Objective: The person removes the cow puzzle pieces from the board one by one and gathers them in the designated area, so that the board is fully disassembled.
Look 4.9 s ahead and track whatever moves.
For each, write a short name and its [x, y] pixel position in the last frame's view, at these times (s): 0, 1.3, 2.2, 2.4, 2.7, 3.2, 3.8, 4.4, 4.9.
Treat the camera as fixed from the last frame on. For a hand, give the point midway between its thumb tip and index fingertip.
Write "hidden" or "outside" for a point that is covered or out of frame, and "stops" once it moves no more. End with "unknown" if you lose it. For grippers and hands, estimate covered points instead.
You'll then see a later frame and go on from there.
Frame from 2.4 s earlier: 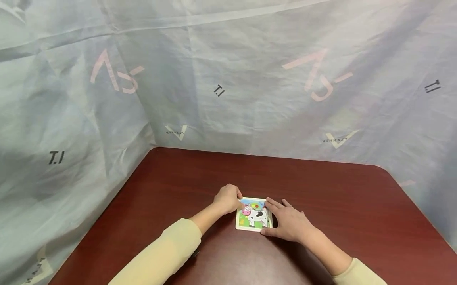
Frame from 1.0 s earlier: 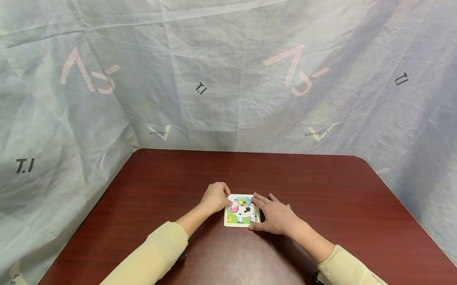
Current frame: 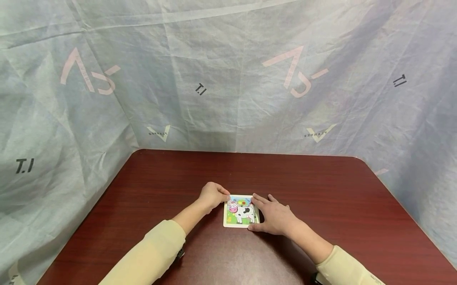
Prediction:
blue corner puzzle piece with cow ear: [232, 200] [232, 200] [231, 200] [232, 200] [231, 200] [227, 195] [202, 193] [190, 193] [189, 193]
left hand: [232, 198] [231, 197] [229, 199] [230, 198] [234, 199] [227, 193] [201, 191] [190, 189] [189, 190]

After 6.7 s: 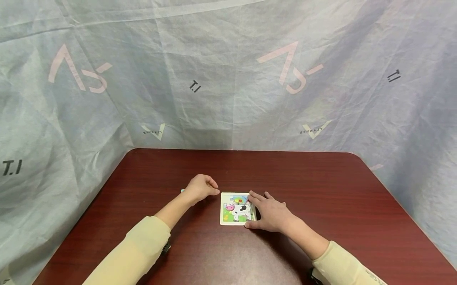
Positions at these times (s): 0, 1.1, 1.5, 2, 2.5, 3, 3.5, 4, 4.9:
left hand: [220, 191] [236, 201] stops

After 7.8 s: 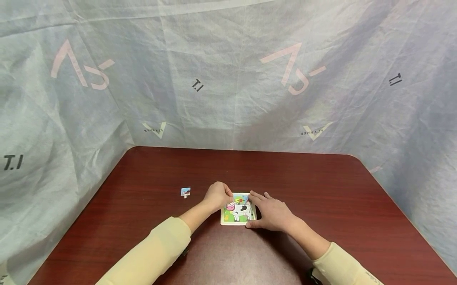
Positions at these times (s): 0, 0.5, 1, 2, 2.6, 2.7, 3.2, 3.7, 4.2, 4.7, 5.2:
blue, green and yellow edge puzzle piece: [239, 199] [239, 200] [239, 200] [239, 199] [239, 199] [239, 199] [239, 199] [238, 197] [227, 190] [207, 190] [203, 190]
left hand: [235, 200] [235, 200] [235, 200] [235, 200] [235, 199] [235, 199] [235, 200] [234, 200] [224, 192] [205, 191] [200, 191]

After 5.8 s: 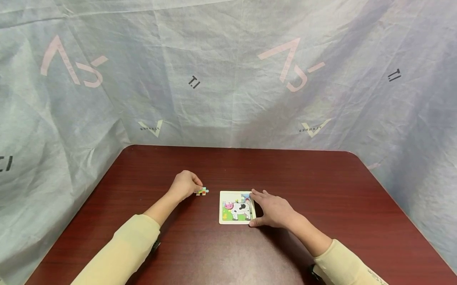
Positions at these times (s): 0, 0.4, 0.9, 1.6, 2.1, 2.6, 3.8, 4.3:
left hand: [205, 189] [228, 193] [242, 198] stops

